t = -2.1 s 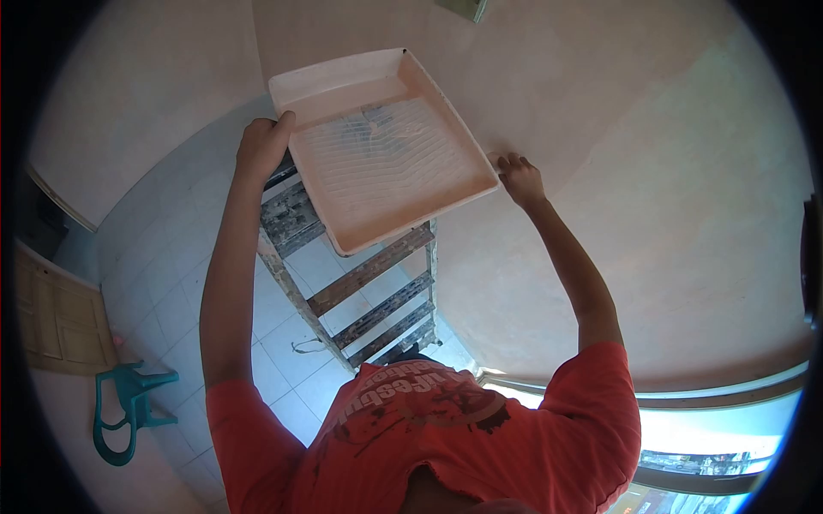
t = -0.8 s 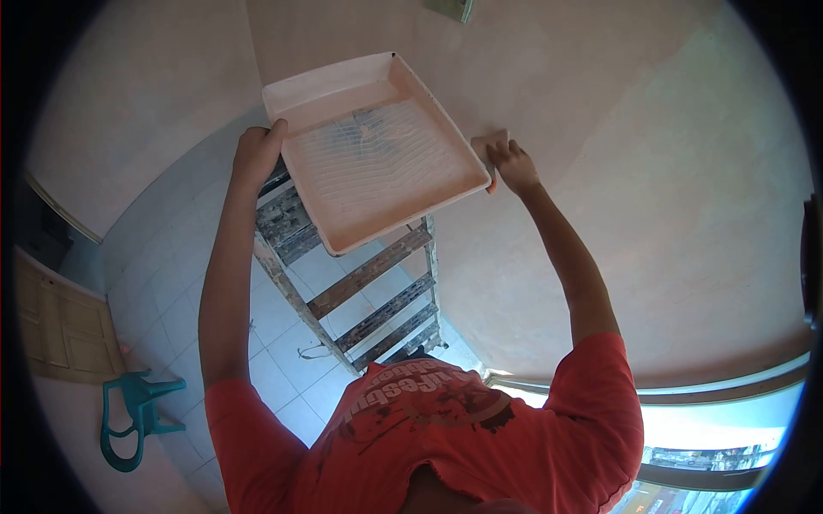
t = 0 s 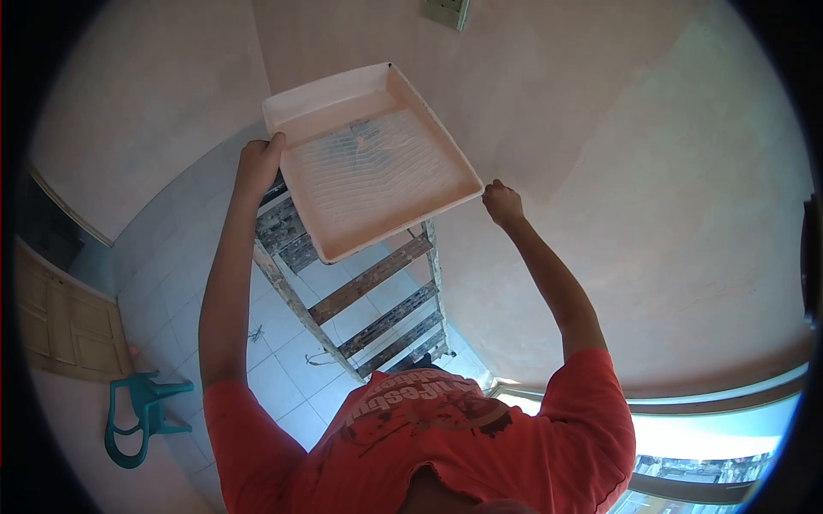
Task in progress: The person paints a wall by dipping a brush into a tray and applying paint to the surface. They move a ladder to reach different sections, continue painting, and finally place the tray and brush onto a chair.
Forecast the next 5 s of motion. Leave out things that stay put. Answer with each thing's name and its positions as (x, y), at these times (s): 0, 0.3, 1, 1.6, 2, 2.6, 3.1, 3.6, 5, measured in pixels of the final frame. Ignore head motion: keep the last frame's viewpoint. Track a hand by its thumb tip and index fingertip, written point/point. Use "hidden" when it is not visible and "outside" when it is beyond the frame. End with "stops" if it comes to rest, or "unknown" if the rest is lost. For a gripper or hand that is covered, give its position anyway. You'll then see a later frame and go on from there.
paintbrush with orange-tipped handle: (487, 193) (501, 129) (517, 120) (507, 146) (514, 135) (551, 109) (536, 171) (495, 228) (480, 206)
right hand: (491, 197)/(489, 194) (514, 137)/(514, 127) (525, 130)/(525, 115) (509, 153)/(510, 144) (524, 140)/(521, 132) (559, 122)/(562, 113) (540, 180)/(543, 172) (507, 233)/(506, 229) (492, 213)/(491, 210)

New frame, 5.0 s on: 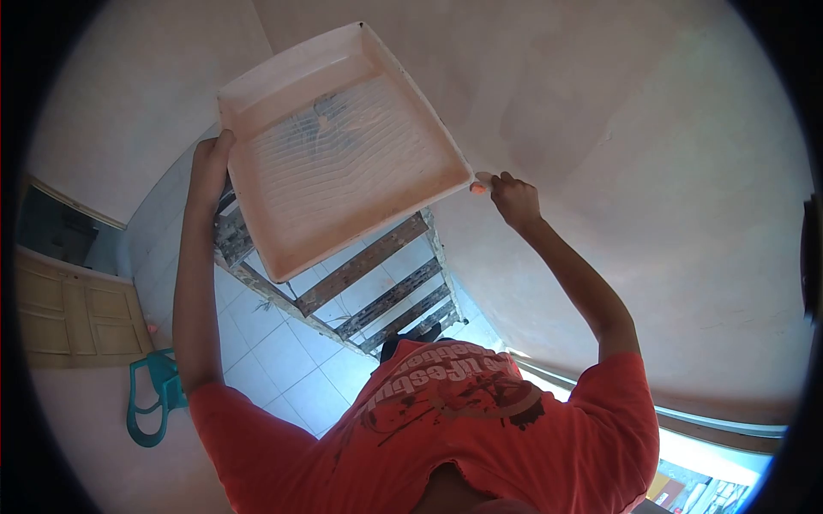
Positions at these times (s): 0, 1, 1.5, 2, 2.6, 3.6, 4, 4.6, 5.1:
paintbrush with orange-tipped handle: (485, 182) (507, 140) (482, 165) (472, 175) (487, 160) (498, 269) (499, 297) hidden hidden
right hand: (499, 190)/(498, 187) (513, 151)/(514, 149) (494, 169)/(491, 161) (481, 181)/(479, 174) (497, 167)/(494, 154) (523, 355)/(528, 359) (494, 301)/(499, 300) (476, 286)/(483, 290) (508, 336)/(516, 340)

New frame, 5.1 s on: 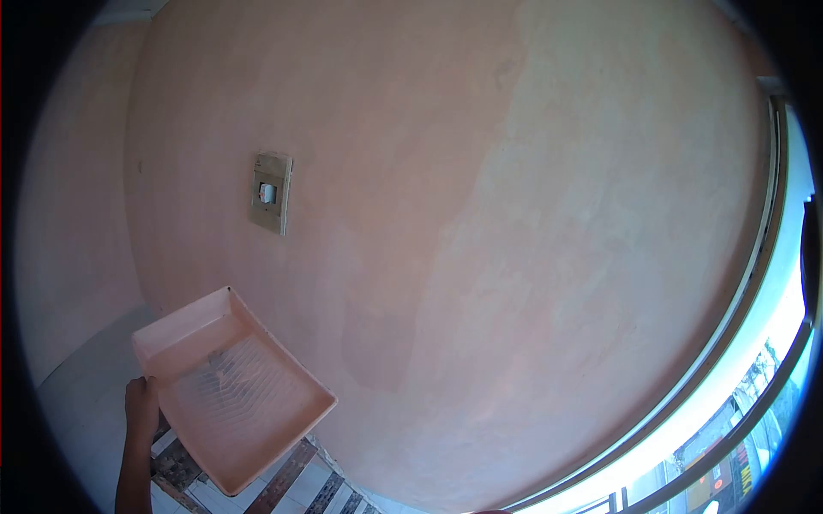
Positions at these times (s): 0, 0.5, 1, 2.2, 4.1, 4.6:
paintbrush with orange-tipped handle: hidden hidden hidden outside hidden (268, 354)
right hand: (435, 501)/(444, 500) (450, 486)/(460, 484) (447, 471)/(458, 469) outside unknown

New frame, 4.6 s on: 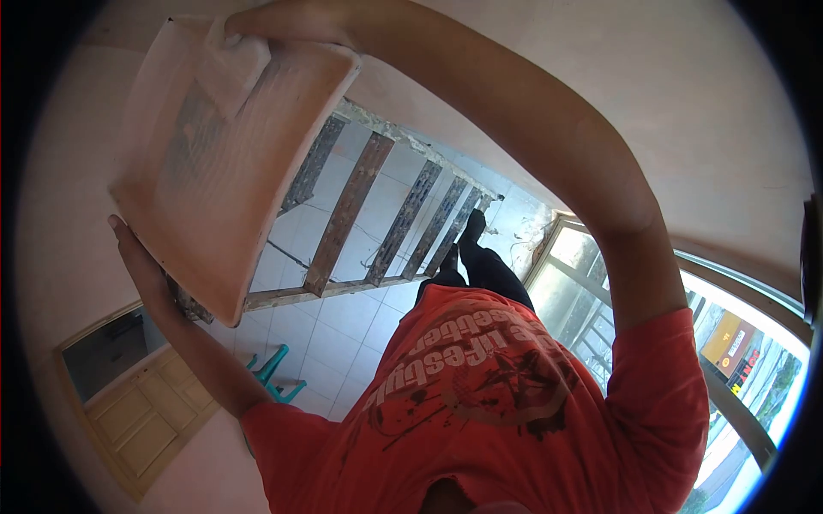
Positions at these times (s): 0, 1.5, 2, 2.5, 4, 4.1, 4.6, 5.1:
pink paint tray: (221, 154) hidden hidden (553, 206) (357, 394) (322, 403) (263, 448) (273, 458)
paintbrush with orange-tipped handle: (233, 54) hidden hidden (606, 198) (360, 355) (315, 365) (240, 427) (257, 449)

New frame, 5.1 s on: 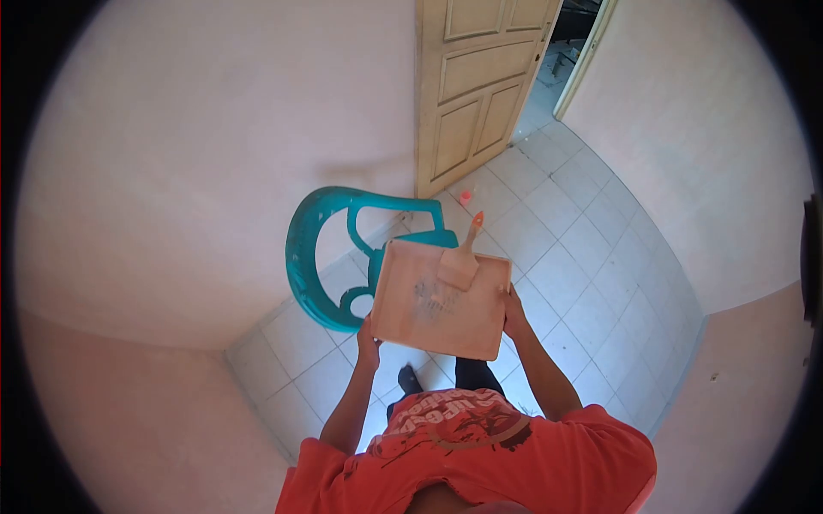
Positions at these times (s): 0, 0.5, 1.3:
pink paint tray: (441, 299) (428, 305) (423, 307)
paintbrush with orange-tipped handle: (463, 253) (435, 272) (432, 277)
left hand: (368, 317)/(376, 310) (382, 319)/(386, 325) (394, 322)/(389, 324)
right hand: (500, 286)/(497, 276) (463, 286)/(462, 279) (455, 288)/(458, 291)

